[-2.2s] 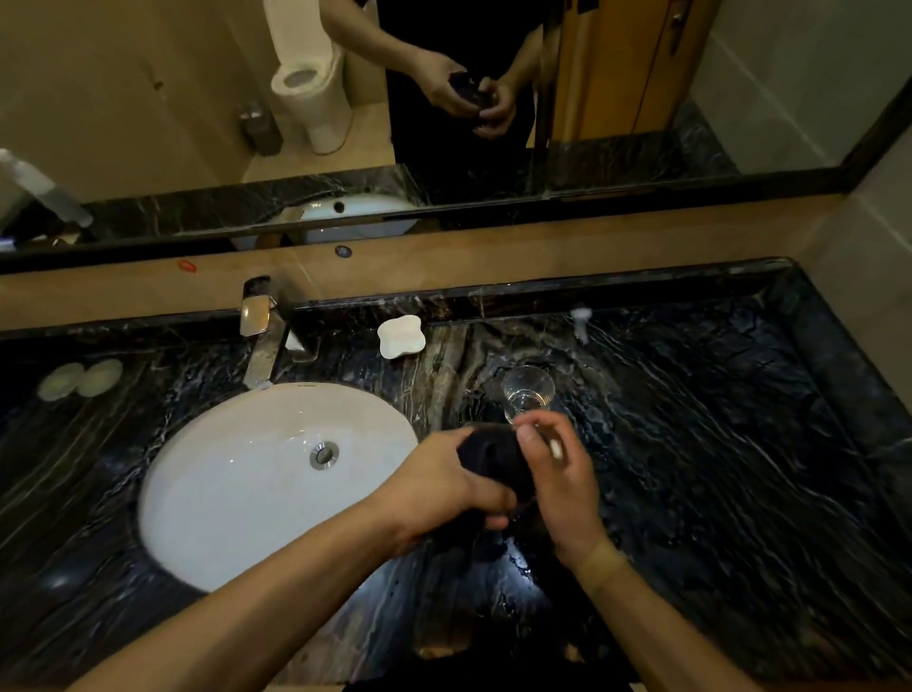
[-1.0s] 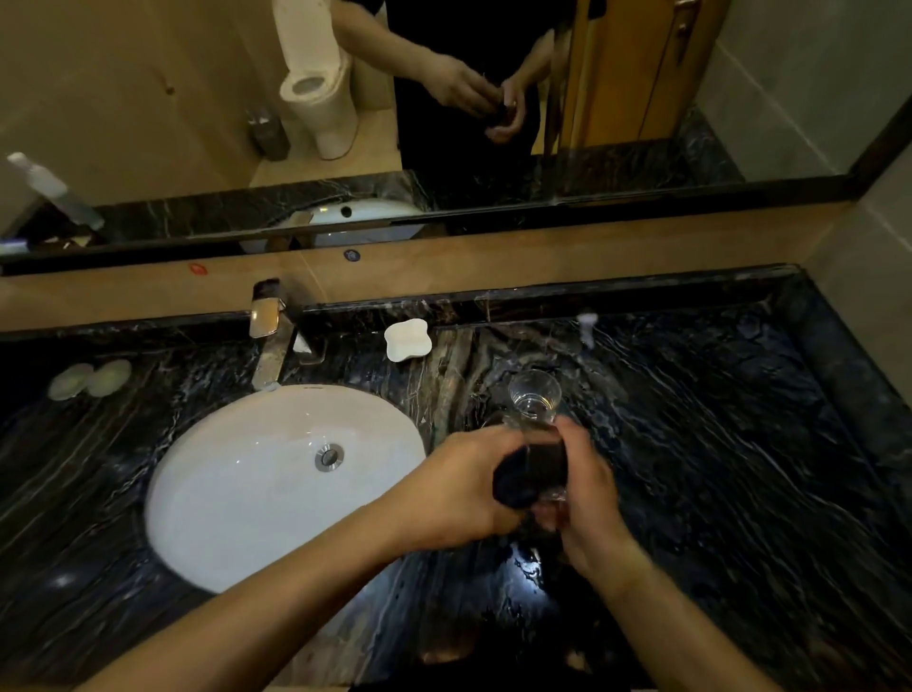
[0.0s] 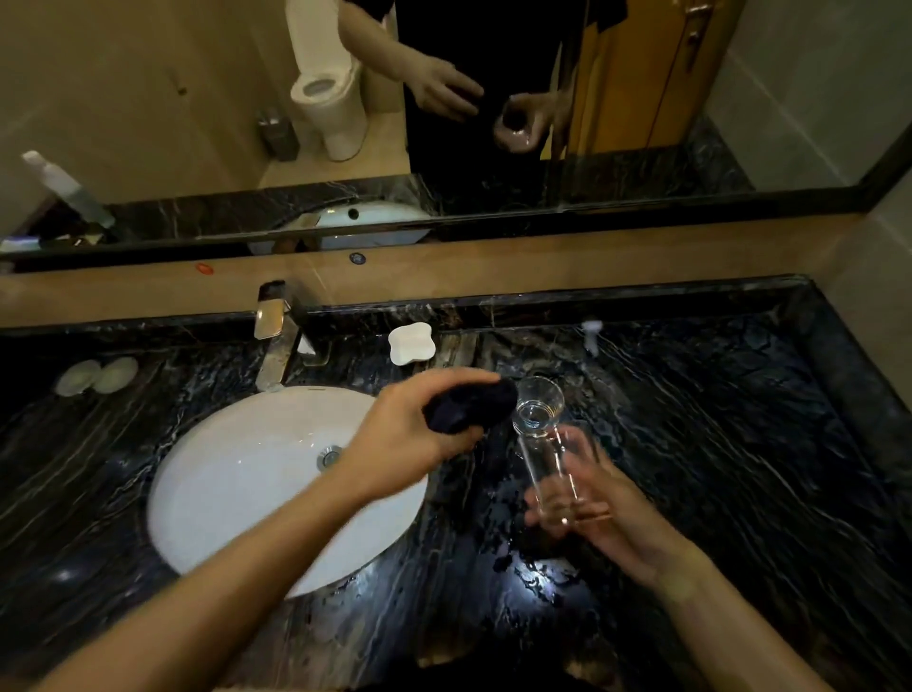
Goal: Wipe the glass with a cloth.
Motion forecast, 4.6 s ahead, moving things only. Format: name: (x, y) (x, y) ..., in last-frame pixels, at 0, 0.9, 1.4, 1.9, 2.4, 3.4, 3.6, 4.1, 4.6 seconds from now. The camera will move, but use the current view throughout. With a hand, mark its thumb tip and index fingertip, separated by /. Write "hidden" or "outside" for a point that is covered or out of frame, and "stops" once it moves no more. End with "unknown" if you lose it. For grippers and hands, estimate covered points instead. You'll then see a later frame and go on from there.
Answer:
dark cloth: (470, 405) (540, 427) (515, 429) (550, 460) (544, 445) (501, 416) (521, 424) (514, 431) (495, 427)
clear drinking glass: (559, 475) (572, 460) (552, 456) (555, 442) (581, 466) (556, 431) (561, 436) (557, 415) (550, 426)
left hand: (477, 428)/(496, 374) (539, 451)/(547, 411) (534, 440)/(524, 388) (557, 481)/(571, 448) (549, 474)/(559, 427) (518, 422)/(508, 378) (542, 455)/(539, 413) (536, 456)/(521, 411) (514, 435)/(507, 395)
right hand: (555, 467)/(539, 429) (603, 398)/(530, 400) (581, 405)/(530, 409) (575, 391)/(517, 414) (606, 390)/(526, 405) (586, 382)/(523, 389) (578, 390)/(515, 400) (569, 388)/(512, 398) (555, 392)/(511, 384)

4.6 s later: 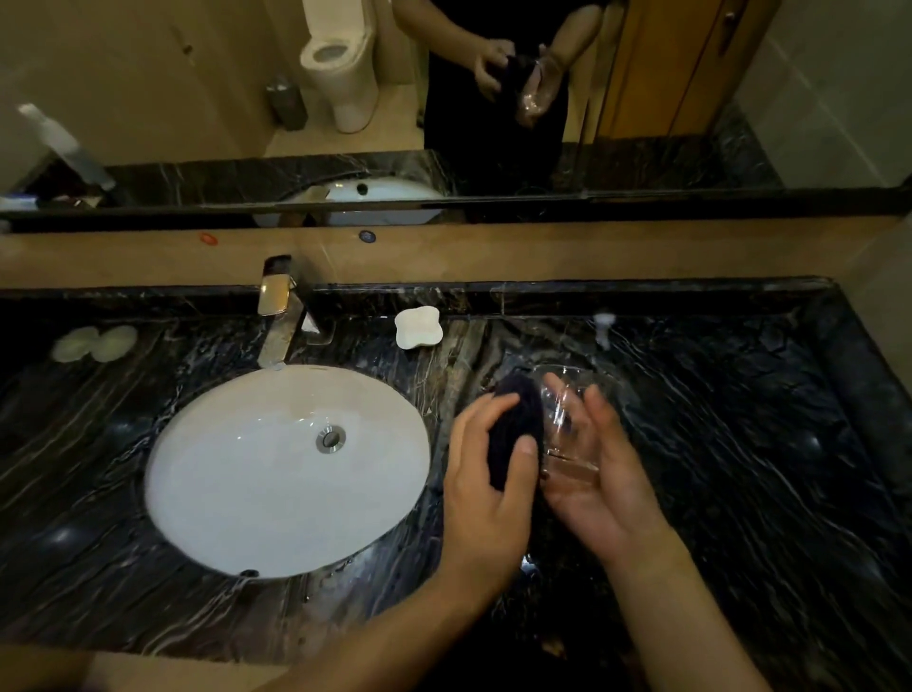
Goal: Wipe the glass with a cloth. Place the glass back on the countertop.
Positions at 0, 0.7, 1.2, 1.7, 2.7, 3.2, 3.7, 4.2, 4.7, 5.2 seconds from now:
dark cloth: (514, 425) (506, 425) (482, 418) (483, 421) (416, 411) (411, 320) (409, 329) stops
clear drinking glass: (569, 425) (553, 444) (539, 439) (534, 458) (510, 455) (543, 497) (584, 524) (655, 604) (636, 673) outside
clear drinking glass: hidden hidden hidden (542, 397) (542, 397) (542, 397) (542, 397) (538, 410) (472, 603) outside
left hand: (530, 433)/(524, 390) (518, 448)/(515, 402) (486, 408)/(487, 371) (489, 421)/(491, 381) (405, 424)/(425, 392) (434, 339)/(440, 316) (546, 446)/(528, 350) (560, 436)/(529, 383) (513, 661)/(459, 558) outside
right hand: (578, 391)/(528, 378) (558, 391)/(525, 388) (559, 406)/(520, 384) (543, 422)/(503, 405) (496, 451)/(542, 423) (503, 503)/(565, 467) (544, 530)/(607, 491) (609, 612)/(680, 561) outside/(629, 612) outside

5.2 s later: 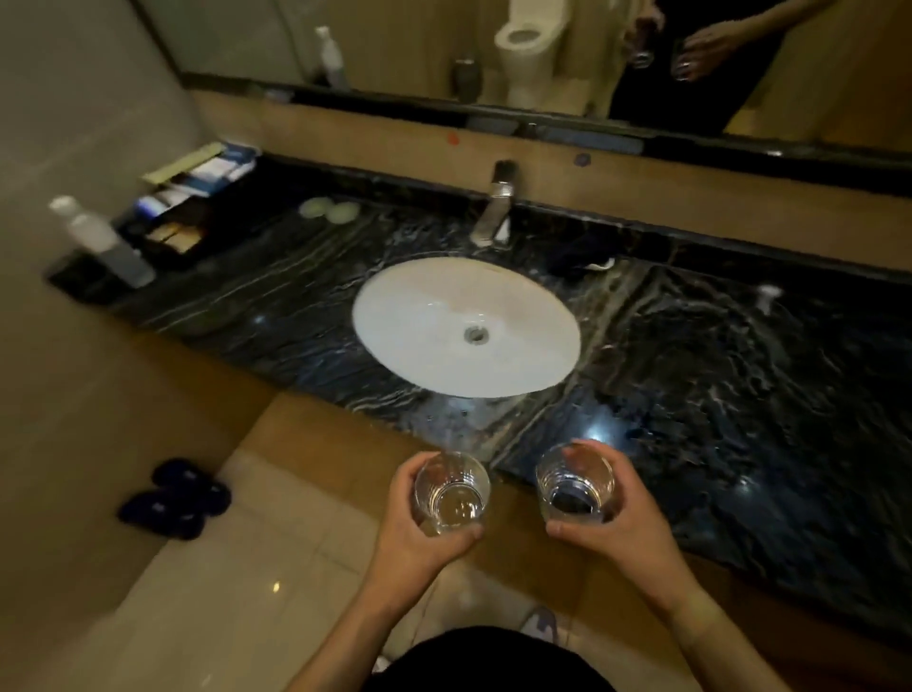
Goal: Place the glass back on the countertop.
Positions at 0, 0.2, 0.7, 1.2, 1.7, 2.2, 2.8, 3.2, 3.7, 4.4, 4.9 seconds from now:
clear drinking glass: (576, 485) (457, 498) (201, 530) (163, 402) (195, 300) (166, 272) (192, 257) (263, 230) (287, 211) (329, 182) (332, 183)
clear drinking glass: (452, 492) (344, 527) (87, 590) (58, 458) (99, 336) (80, 285) (133, 246) (210, 216) (250, 201) (299, 175) (309, 185)
left hand: (477, 542)/(438, 465) (372, 575)/(333, 499) (126, 617)/(67, 555) (93, 467)/(44, 432) (126, 341)/(87, 319) (97, 295)/(75, 267) (128, 264)/(139, 231) (208, 234)/(217, 201) (245, 213)/(258, 190) (300, 189)/(301, 164) (312, 199)/(311, 172)
right hand: (542, 541)/(562, 451) (432, 557)/(441, 466) (177, 597)/(188, 495) (155, 447)/(153, 377) (182, 339)/(187, 283) (147, 304)/(166, 254) (169, 283)/(197, 240) (237, 250)/(271, 215) (260, 224)/(298, 199) (311, 196)/(338, 172) (316, 194)/(339, 170)

